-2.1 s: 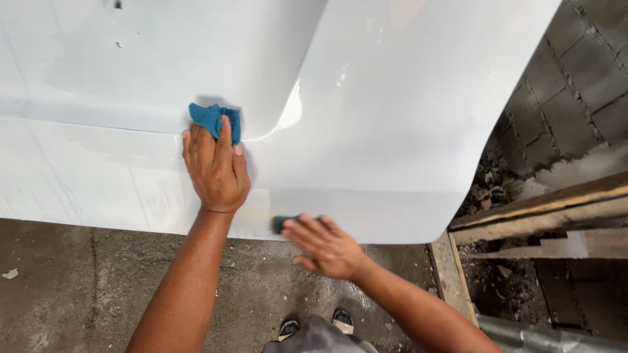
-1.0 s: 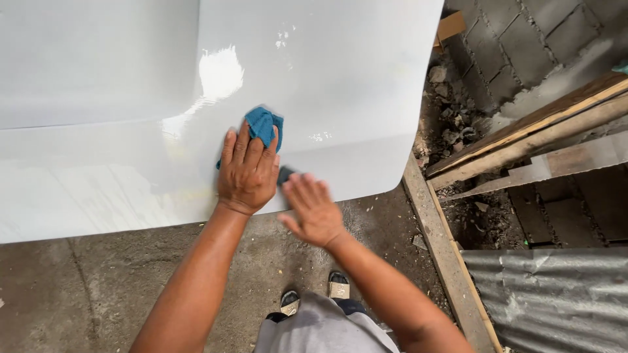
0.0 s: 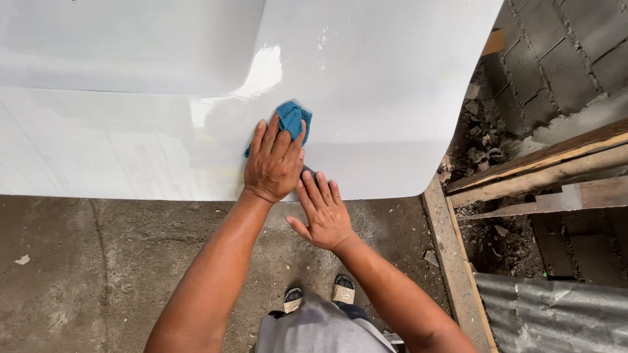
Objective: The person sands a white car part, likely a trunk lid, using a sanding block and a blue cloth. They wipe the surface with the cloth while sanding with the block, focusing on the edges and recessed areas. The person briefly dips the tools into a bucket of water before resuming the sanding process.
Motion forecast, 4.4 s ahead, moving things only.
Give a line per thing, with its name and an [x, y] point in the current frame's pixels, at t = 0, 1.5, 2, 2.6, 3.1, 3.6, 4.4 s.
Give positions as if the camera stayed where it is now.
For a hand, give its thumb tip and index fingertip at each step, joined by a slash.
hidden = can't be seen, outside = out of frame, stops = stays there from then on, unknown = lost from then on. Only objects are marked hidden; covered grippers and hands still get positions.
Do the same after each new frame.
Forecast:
blue cloth: [291, 121] [288, 124] [285, 120] [266, 115] [204, 114] [204, 112] [243, 96]
dark gray sanding block: [308, 174] [426, 150] [431, 156] [365, 172] [256, 163] [266, 130] [290, 58]
left hand: [301, 151]/[302, 123] [300, 154]/[298, 123] [298, 154]/[296, 124] [283, 146]/[278, 116] [232, 137]/[212, 110] [233, 135]/[212, 108] [272, 120]/[249, 90]
right hand: [290, 220]/[301, 180] [378, 171]/[422, 155] [387, 179]/[430, 160] [335, 209]/[365, 182] [256, 211]/[257, 170] [276, 175]/[270, 136] [325, 76]/[303, 58]

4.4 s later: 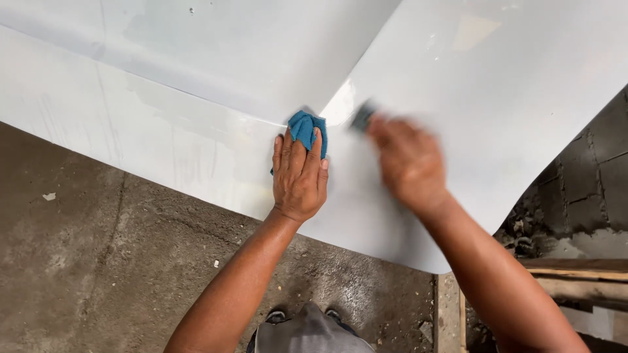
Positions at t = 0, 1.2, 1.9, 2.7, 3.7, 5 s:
blue cloth: [307, 131] [328, 131] [329, 130] [354, 112] [434, 73] outside
dark gray sanding block: [365, 118] hidden [376, 104] [401, 53] outside outside
left hand: [326, 161]/[315, 128] [348, 160]/[339, 130] [348, 159]/[339, 129] [372, 145]/[365, 110] [434, 119]/[442, 79] outside

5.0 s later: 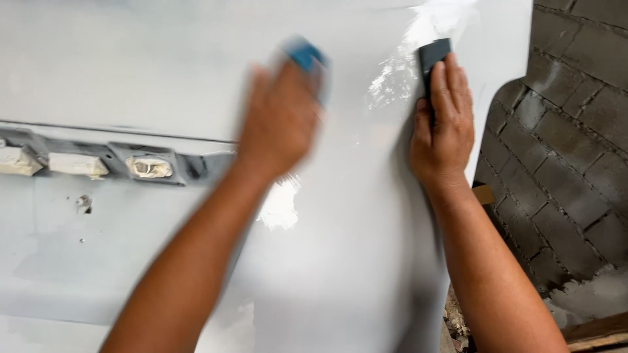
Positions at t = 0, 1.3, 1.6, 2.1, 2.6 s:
blue cloth: [306, 61] [426, 273] [317, 183] [219, 289] [218, 305]
dark gray sanding block: [435, 58] [401, 93] [380, 172] [288, 141] [370, 231]
left hand: [321, 117]/[320, 82] [405, 292]/[427, 273] [316, 224]/[319, 198] [251, 308]/[231, 282] [247, 337]/[233, 305]
right hand: [429, 103]/[437, 62] [422, 123]/[403, 100] [412, 187]/[390, 168] [320, 175]/[302, 146] [375, 269]/[365, 248]

